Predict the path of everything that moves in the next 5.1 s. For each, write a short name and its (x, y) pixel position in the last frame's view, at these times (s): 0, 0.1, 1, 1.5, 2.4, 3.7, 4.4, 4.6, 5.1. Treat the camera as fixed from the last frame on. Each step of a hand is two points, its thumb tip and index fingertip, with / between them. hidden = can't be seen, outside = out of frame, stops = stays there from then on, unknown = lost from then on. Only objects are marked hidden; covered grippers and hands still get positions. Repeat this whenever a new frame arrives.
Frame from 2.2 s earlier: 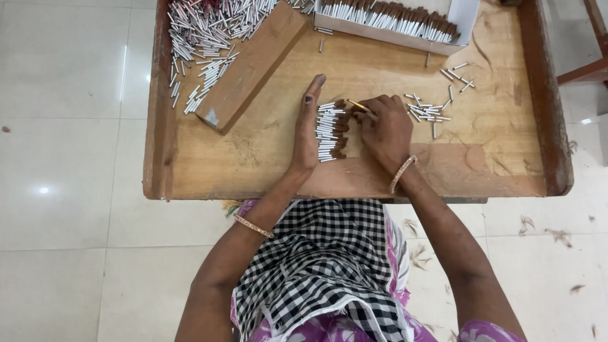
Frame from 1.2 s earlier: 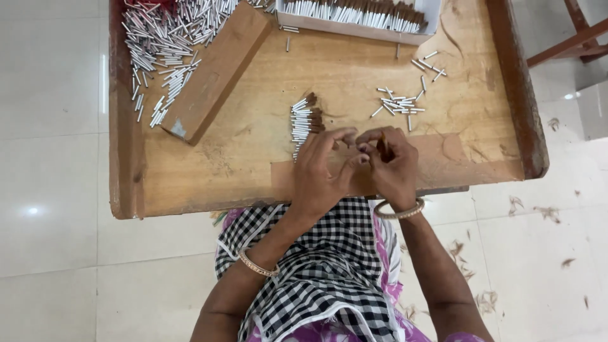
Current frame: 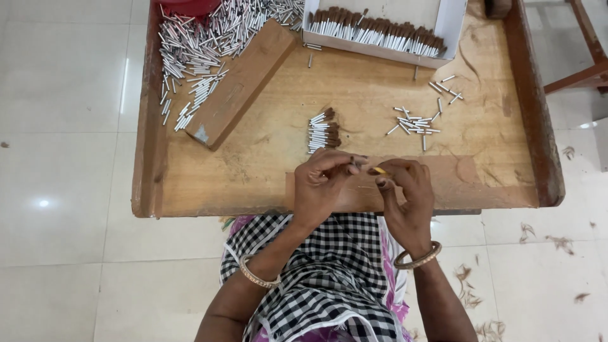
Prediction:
thin yellow stick tool: (380, 171) (379, 169) (372, 158) (383, 169) (399, 170) (415, 185) (394, 155) (375, 180) (379, 170)
silver brush ferrule: (356, 163) (363, 170) (337, 157) hidden hidden hidden hidden hidden hidden
silver brush ferrule: hidden hidden hidden hidden (361, 163) (368, 178) (339, 145) hidden hidden
silver brush ferrule: hidden hidden hidden hidden hidden hidden (386, 158) (380, 158) (358, 159)
left hand: (351, 166)/(353, 159) (359, 176)/(363, 164) (332, 162)/(337, 152) (365, 165)/(368, 157) (360, 167)/(363, 157) (368, 186)/(368, 179) (340, 156)/(346, 140) (365, 168)/(374, 156) (362, 160)/(361, 157)
right hand: (379, 177)/(376, 170) (381, 178)/(379, 164) (384, 161)/(380, 153) (391, 163)/(381, 154) (380, 171)/(380, 162) (371, 180)/(369, 177) (407, 160)/(404, 151) (393, 168)/(382, 159) (394, 175)/(387, 169)

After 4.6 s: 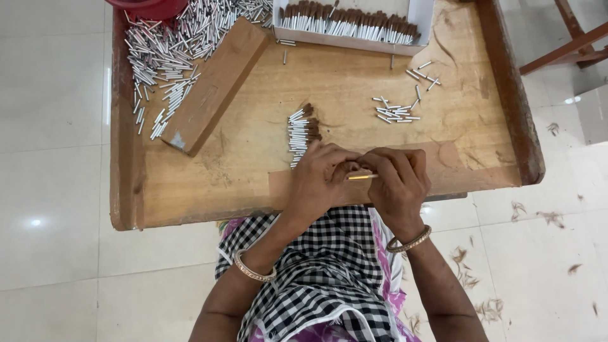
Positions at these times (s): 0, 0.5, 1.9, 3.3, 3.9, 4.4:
thin yellow stick tool: (361, 177) (364, 167) (395, 171) (369, 158) (358, 171) (355, 173)
silver brush ferrule: (366, 154) (344, 156) (356, 170) hidden hidden hidden
silver brush ferrule: hidden hidden hidden (359, 165) (337, 162) (333, 163)
left hand: (351, 165)/(359, 153) (348, 157)/(346, 154) (350, 178)/(358, 167) (352, 166)/(356, 156) (346, 164)/(344, 160) (340, 166)/(339, 164)
right hand: (379, 164)/(367, 156) (380, 171)/(372, 165) (370, 168)/(361, 163) (374, 162)/(369, 148) (375, 177)/(364, 168) (374, 180)/(363, 170)

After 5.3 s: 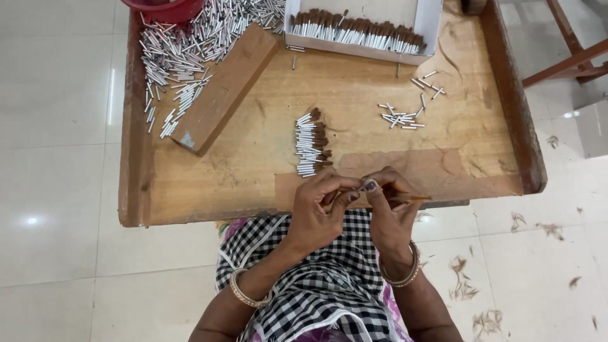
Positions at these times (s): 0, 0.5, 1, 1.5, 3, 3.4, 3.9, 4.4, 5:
thin yellow stick tool: (407, 198) (402, 186) (397, 175) (394, 174) (403, 161) (416, 171) (371, 166) (390, 163) (363, 171)
silver brush ferrule: (361, 186) (352, 175) (355, 174) (355, 174) hidden hidden hidden hidden hidden
silver brush ferrule: hidden hidden hidden hidden (362, 154) (368, 168) (329, 154) hidden hidden
silver brush ferrule: hidden hidden hidden hidden (383, 143) (383, 143) (383, 143) (367, 166) (347, 165)
left hand: (354, 195)/(362, 185) (352, 180)/(354, 178) (351, 184)/(354, 176) (351, 181)/(352, 171) (358, 157)/(362, 148) (361, 174)/(370, 165) (330, 168)/(335, 156) (359, 162)/(357, 158) (352, 168)/(354, 163)
right hand: (368, 183)/(366, 183) (358, 184)/(358, 172) (368, 172)/(363, 164) (370, 171)/(364, 169) (387, 164)/(385, 158) (379, 162)/(374, 163) (374, 167)/(377, 163) (379, 167)/(377, 153) (372, 178)/(367, 172)

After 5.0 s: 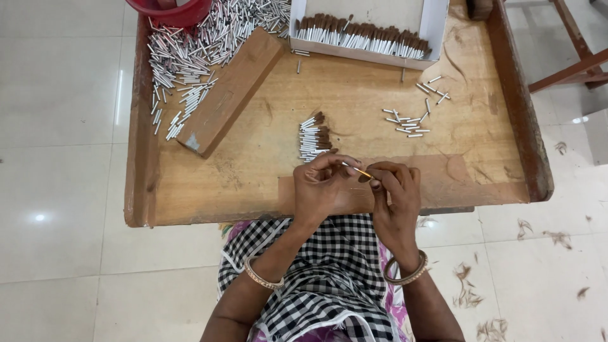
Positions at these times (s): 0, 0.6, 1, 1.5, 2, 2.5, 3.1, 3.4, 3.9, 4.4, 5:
thin yellow stick tool: (364, 173) (374, 168) (381, 164) (401, 167) (367, 172) (381, 155) (396, 136) (403, 128) (385, 172) (367, 171) (412, 175)
silver brush ferrule: hidden hidden hidden (381, 167) (348, 164) (364, 176) (357, 179) (320, 152) hidden hidden hidden
silver brush ferrule: hidden hidden hidden hidden hidden hidden hidden hidden (364, 171) (350, 165) (362, 175)
left hand: (353, 170)/(355, 165) (359, 182)/(359, 180) (333, 165)/(342, 154) (375, 167)/(374, 157) (353, 165)/(352, 163) (360, 181)/(361, 174) (360, 181)/(361, 177) (313, 158)/(320, 146) (355, 166)/(358, 162) (356, 167)/(355, 162) (357, 181)/(362, 174)
right hand: (374, 180)/(368, 174) (376, 176)/(370, 168) (394, 170)/(389, 161) (382, 169)/(380, 163) (385, 182)/(376, 171) (372, 176)/(370, 165) (364, 183)/(368, 185) (411, 143)/(407, 127) (375, 170)/(372, 158) (383, 179)/(373, 169) (371, 170)/(365, 168)

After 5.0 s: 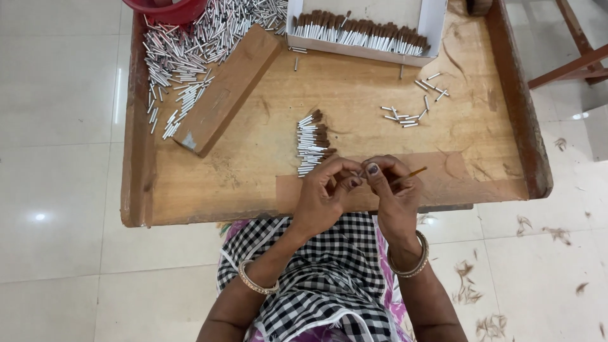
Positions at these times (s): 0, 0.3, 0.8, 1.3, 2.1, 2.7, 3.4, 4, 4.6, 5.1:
thin yellow stick tool: (412, 174) (397, 172) (376, 170) (355, 176) (403, 183) (404, 123) (388, 170) (365, 169) (418, 174) (407, 175)
silver brush ferrule: hidden hidden (351, 175) (334, 169) (359, 178) (323, 151) hidden hidden hidden hidden
silver brush ferrule: hidden hidden hidden hidden hidden hidden (370, 167) (349, 163) (365, 174) (352, 177)
left hand: (358, 179)/(363, 172) (351, 179)/(353, 176) (341, 176)/(343, 166) (344, 172)/(342, 166) (354, 183)/(359, 171) (312, 160)/(322, 147) (364, 162)/(365, 158) (353, 163)/(353, 160) (357, 179)/(363, 169) (353, 177)/(357, 179)
right hand: (372, 169)/(366, 167) (356, 182)/(357, 180) (361, 174)/(358, 165) (374, 183)/(364, 174) (370, 173)/(365, 168) (407, 132)/(407, 120) (378, 165)/(375, 159) (380, 176)/(370, 170) (371, 170)/(369, 171) (353, 179)/(359, 180)

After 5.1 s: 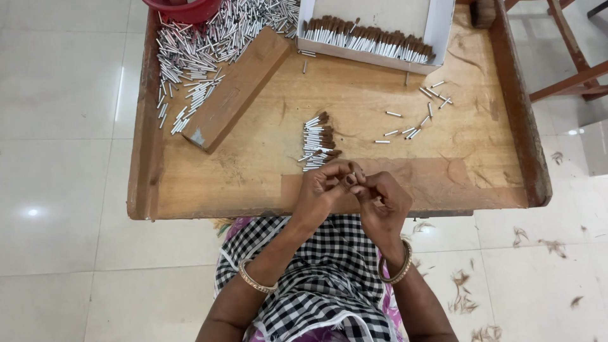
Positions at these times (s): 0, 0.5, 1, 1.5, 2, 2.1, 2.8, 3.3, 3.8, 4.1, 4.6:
thin yellow stick tool: (410, 177) (400, 177) (388, 140) (365, 170) (364, 173) (364, 170) (368, 151) (371, 140) (370, 166) (368, 171) hidden
silver brush ferrule: (355, 179) (354, 174) (324, 153) hidden hidden hidden hidden hidden hidden hidden hidden
silver brush ferrule: (382, 142) (382, 142) (382, 147) (336, 157) (344, 163) (353, 167) (355, 175) hidden hidden hidden hidden
silver brush ferrule: (390, 133) (390, 133) (390, 133) (390, 133) (390, 133) (390, 133) (390, 133) (365, 146) (343, 157) (346, 161) (357, 167)
left hand: (356, 178)/(361, 180) (351, 178)/(350, 174) (318, 159)/(326, 146) (341, 160)/(341, 158) (342, 162)/(344, 155) (349, 172)/(352, 163) (357, 181)/(356, 178) (362, 171)/(354, 151) (349, 159)/(347, 156) (354, 163)/(353, 160) (355, 174)/(359, 164)
right hand: (356, 181)/(362, 181) (356, 174)/(355, 172) (392, 155)/(390, 143) (380, 177)/(374, 169) (371, 179)/(368, 172) (368, 177)/(369, 169) (357, 186)/(358, 187) (379, 155)/(371, 147) (388, 172)/(381, 166) (385, 176)/(376, 169) (370, 174)/(370, 164)

